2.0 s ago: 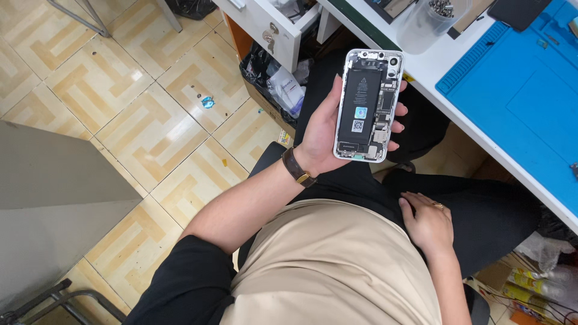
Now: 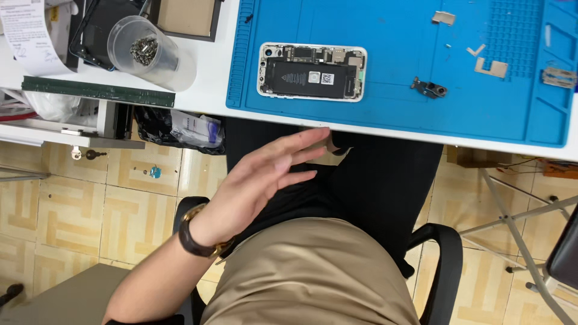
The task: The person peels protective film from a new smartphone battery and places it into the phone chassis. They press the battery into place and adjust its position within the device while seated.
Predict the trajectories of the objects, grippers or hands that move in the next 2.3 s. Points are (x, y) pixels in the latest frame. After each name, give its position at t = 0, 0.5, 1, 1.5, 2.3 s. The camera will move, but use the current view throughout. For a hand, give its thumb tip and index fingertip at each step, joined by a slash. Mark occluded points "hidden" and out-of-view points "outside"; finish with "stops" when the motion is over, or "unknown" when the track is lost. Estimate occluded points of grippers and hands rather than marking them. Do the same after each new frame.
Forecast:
small white wipe: hidden hidden (341, 173) (326, 173) (277, 174)
left hand: (289, 159)/(319, 134) (328, 155)/(344, 146) (341, 164)/(343, 170) (317, 159)/(323, 170) (262, 152)/(270, 162)

